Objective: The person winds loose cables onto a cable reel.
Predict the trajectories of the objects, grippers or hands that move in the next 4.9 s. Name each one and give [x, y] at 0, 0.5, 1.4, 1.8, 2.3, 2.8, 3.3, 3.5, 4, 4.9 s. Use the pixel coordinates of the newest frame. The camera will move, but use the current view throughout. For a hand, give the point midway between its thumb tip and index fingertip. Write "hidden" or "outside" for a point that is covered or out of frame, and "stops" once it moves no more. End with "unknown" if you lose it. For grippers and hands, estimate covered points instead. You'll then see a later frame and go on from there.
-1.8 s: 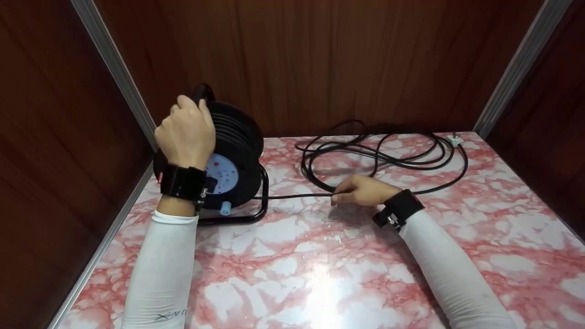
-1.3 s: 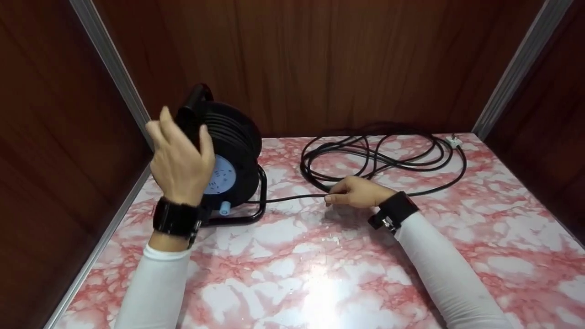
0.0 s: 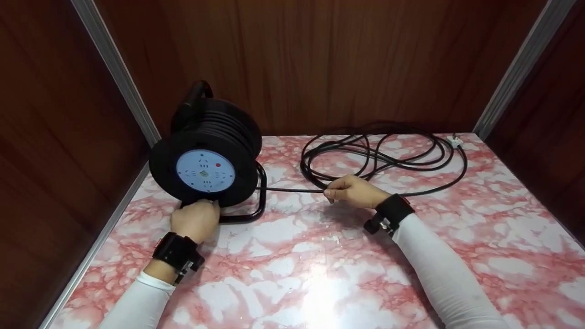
black cable with white plug: [382, 160] [381, 160] [381, 160] [382, 160] [382, 161] [384, 160] [387, 162] [389, 161] [392, 162] [402, 163]
left hand: [218, 207] [218, 210] [209, 207] [203, 204] [188, 197] [178, 191] [176, 190] [176, 191] [176, 191] [171, 186]
right hand: [332, 194] [333, 196] [325, 198] [322, 200] [315, 203] [309, 193] [317, 185] [321, 187] [331, 183] [344, 180]

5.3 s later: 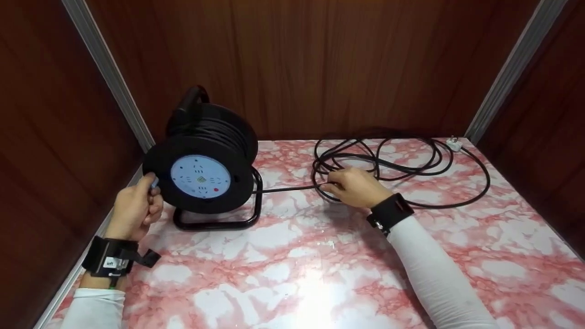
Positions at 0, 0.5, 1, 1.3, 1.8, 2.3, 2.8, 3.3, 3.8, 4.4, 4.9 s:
left hand: [159, 180] [165, 159] [170, 154] [170, 153] [173, 150] [188, 146] [191, 147] [195, 147] [200, 149] [207, 151] [211, 151]
right hand: [332, 186] [324, 192] [323, 180] [332, 182] [338, 182] [333, 176] [342, 162] [342, 176] stops

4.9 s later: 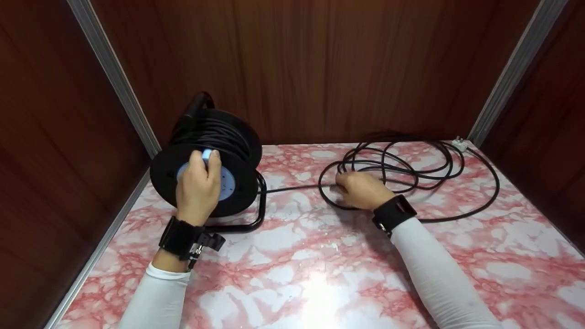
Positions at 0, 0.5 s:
right hand: [343, 184] [356, 165]

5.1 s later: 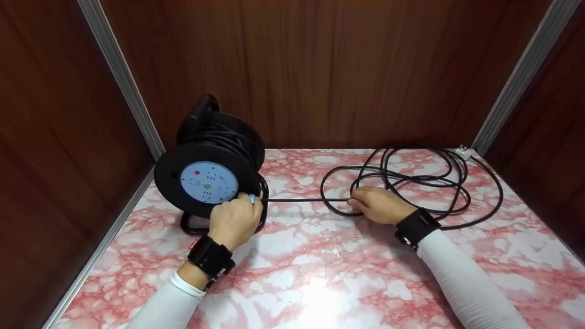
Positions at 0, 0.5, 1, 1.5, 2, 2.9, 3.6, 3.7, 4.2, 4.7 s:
left hand: [257, 203] [254, 208] [248, 215] [239, 217] [230, 221] [208, 218] [196, 214] [194, 212] [186, 205] [178, 198]
right hand: [357, 202] [373, 193] [378, 190] [381, 190] [377, 193] stops

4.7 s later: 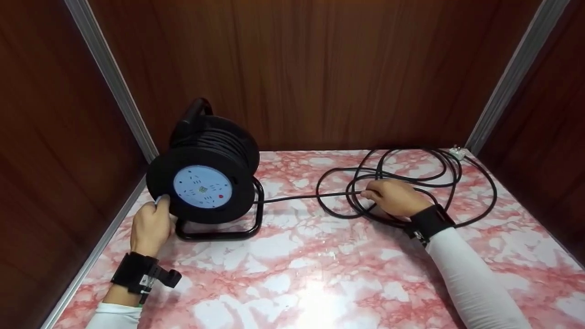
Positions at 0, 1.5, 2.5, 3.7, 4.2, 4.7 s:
left hand: [172, 202] [170, 169] [191, 159] [194, 161] [196, 161] [201, 164]
right hand: [369, 193] [374, 187] [374, 183] [403, 166] [422, 162] [415, 168]

